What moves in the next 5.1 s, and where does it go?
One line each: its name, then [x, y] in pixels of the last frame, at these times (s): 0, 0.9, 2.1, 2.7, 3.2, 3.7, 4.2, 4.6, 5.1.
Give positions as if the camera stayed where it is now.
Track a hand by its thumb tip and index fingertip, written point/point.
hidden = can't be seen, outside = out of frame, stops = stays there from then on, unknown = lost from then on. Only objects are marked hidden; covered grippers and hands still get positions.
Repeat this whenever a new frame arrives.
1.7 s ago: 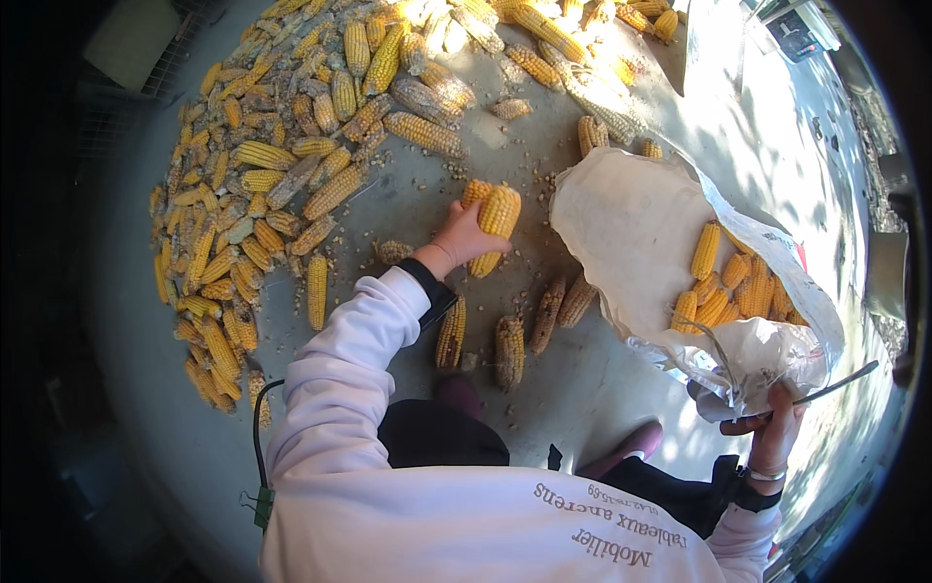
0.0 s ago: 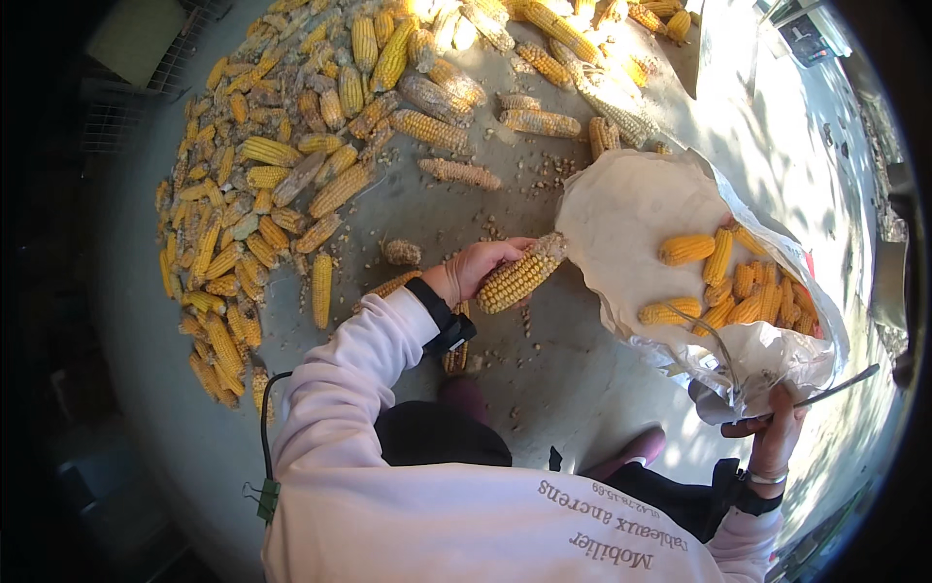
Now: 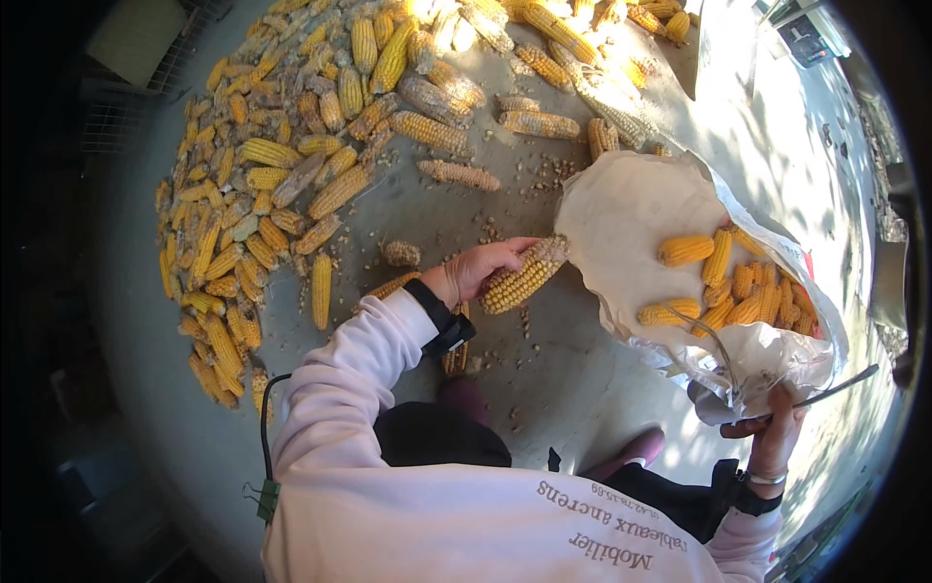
white woven sack: [699, 277] [685, 266] [738, 308] [706, 269] [688, 260] [772, 310] [729, 334] stops
metal knife: [818, 395] [808, 390] [796, 461] [807, 378] [789, 366] [679, 249] [606, 248] [597, 238] [564, 230]
grey work glove: [714, 404] [711, 396] [703, 445] [713, 391] [702, 377] [640, 359] [551, 333] [543, 340] [512, 347]
yellow corn cob with mouldy tip: [523, 275] [683, 287] [656, 327] [590, 244] [518, 218] [642, 242] [585, 250] [566, 239] [529, 241]
partly shelled corn cob with red core: [456, 350] [474, 348] [640, 246] stops
left hand: [520, 260]/[546, 250] [456, 336]/[470, 322] [671, 315]/[668, 310] [566, 223]/[595, 232] [533, 218]/[543, 205] [665, 241]/[660, 205] [616, 196]/[607, 181] [579, 160]/[580, 163] [544, 158]/[550, 157]
right hand: [780, 385]/[767, 379] [770, 382]/[761, 369] [733, 446]/[740, 431] [767, 372]/[762, 352] [754, 364]/[750, 359] [623, 319]/[606, 295] [565, 307]/[575, 277] [557, 304]/[566, 291] [528, 301]/[529, 297]

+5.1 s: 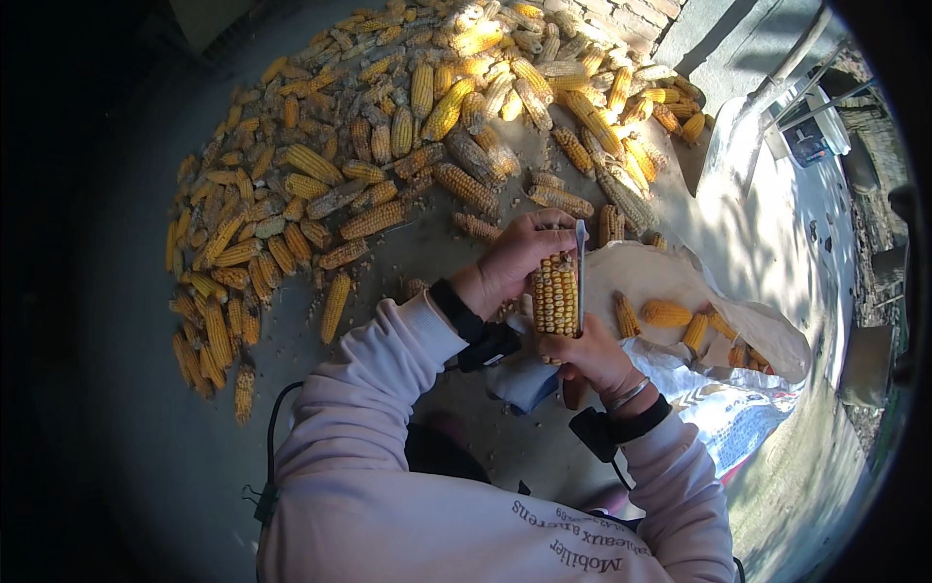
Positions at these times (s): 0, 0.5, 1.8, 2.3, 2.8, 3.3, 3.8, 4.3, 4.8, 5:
metal knife: [581, 291] [525, 315] [613, 304] [648, 309] [642, 302] [644, 304] [649, 310] [655, 385] [749, 410] [752, 425]
grey work glove: [524, 379] hidden [528, 386] [549, 405] [548, 400] [547, 390] [545, 397] [586, 437] [717, 428] [678, 438]
yellow corn cob with mouldy tip: [556, 294] [534, 301] [575, 307] [614, 311] [608, 305] [606, 302] [606, 311] [583, 248] [671, 353] [671, 353]
left hand: [577, 233]/[579, 233] [552, 236]/[544, 245] [563, 229]/[577, 252] [584, 237]/[613, 232] [576, 250]/[602, 224] [582, 263]/[601, 243] [584, 281]/[606, 245] [561, 221]/[565, 220] [681, 447]/[709, 437] [603, 340]/[623, 320]
right hand: [546, 342]/[542, 341] [533, 337]/[549, 326] [589, 339]/[546, 332] [633, 350]/[581, 311] [633, 340]/[579, 309] [634, 337]/[580, 314] [632, 351]/[574, 329] [615, 420]/[611, 420] [709, 422]/[710, 424] [710, 423]/[715, 411]

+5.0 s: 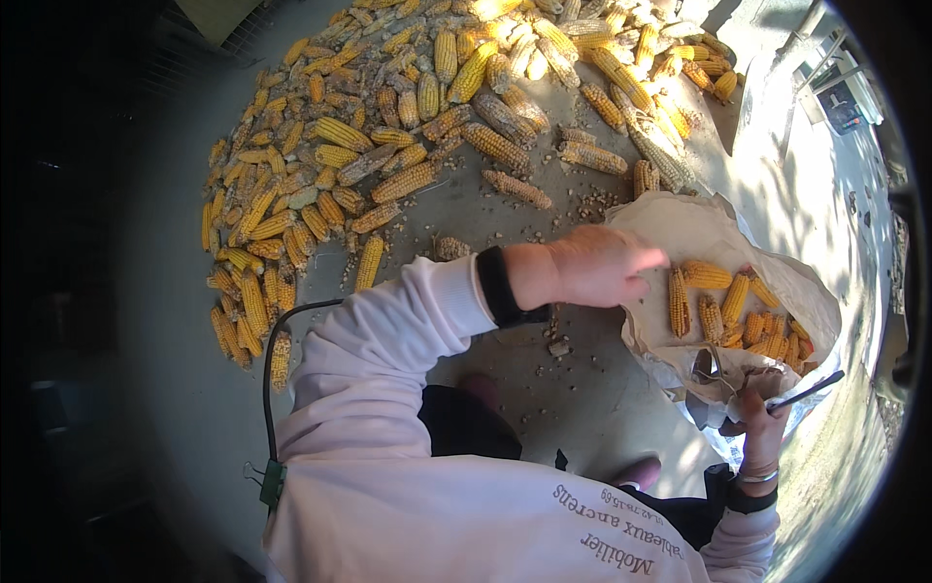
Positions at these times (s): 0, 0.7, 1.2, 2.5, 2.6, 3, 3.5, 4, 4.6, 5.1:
white woven sack: [721, 306] [704, 293] [701, 296] [674, 279] [674, 280] [686, 294] [677, 281] [680, 272] [685, 274] [712, 301]
metal knife: [789, 399] [788, 398] [776, 403] [751, 364] [753, 366] [754, 389] [747, 382] [758, 355] [756, 360] [759, 424]
grey work glove: [714, 408] [709, 398] [701, 399] [672, 375] [674, 375] [678, 393] [676, 384] [676, 370] [681, 369] [681, 416]
short grey corn cob: [453, 249] [453, 249] [430, 227] [470, 197] stops
mottled orange corn cob: [374, 217] [374, 217] [374, 217] [398, 242] [409, 251] [438, 258] stops
small yellow corn cob: [331, 210] [331, 210] [331, 210] [372, 229] [381, 239] [412, 216] hidden hidden hidden hidden
large yellow corn cobs: [342, 134] [342, 134] [342, 134] [342, 134] [342, 134] [342, 134] [342, 134] [338, 131] [370, 171] [433, 181]
grey mouldy corn cob: [366, 165] [366, 165] [366, 165] [366, 165] [366, 165] [366, 165] [363, 166] [373, 209] [386, 258] [386, 258]
left hand: [635, 292]/[656, 272] [446, 293]/[441, 279] [430, 234]/[424, 222] [386, 233]/[366, 211] [397, 243]/[373, 223] [425, 209]/[402, 193] [393, 161]/[379, 151] [370, 144]/[339, 151] [382, 213]/[357, 195] [424, 224]/[423, 212]
right hand: [747, 394]/[753, 380] [749, 395]/[758, 371] [745, 396]/[748, 373] [714, 358]/[716, 355] [713, 360]/[715, 354] [719, 386]/[729, 364] [715, 370]/[725, 353] [702, 343]/[711, 337] [720, 355]/[720, 348] [720, 418]/[721, 405]

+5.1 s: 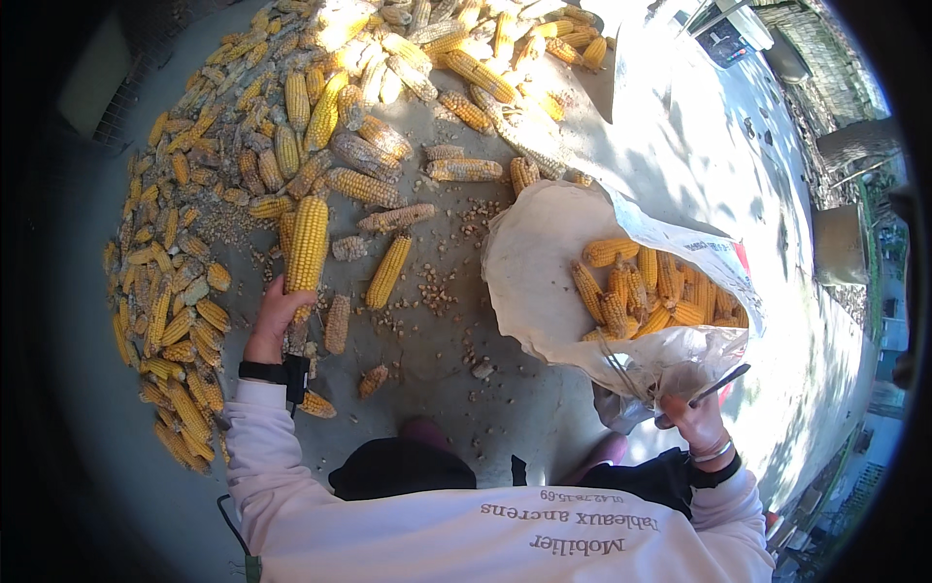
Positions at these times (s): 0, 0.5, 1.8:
white woven sack: [623, 291] [656, 296] [683, 278]
metal knife: [706, 392] [689, 394] [701, 456]
grey work glove: [623, 408] [624, 418] [635, 482]
left hand: [313, 293]/[309, 278] [544, 367]/[568, 309] [601, 393]/[596, 332]
right hand: [664, 398]/[661, 386] [653, 418]/[653, 400] [661, 465]/[650, 450]

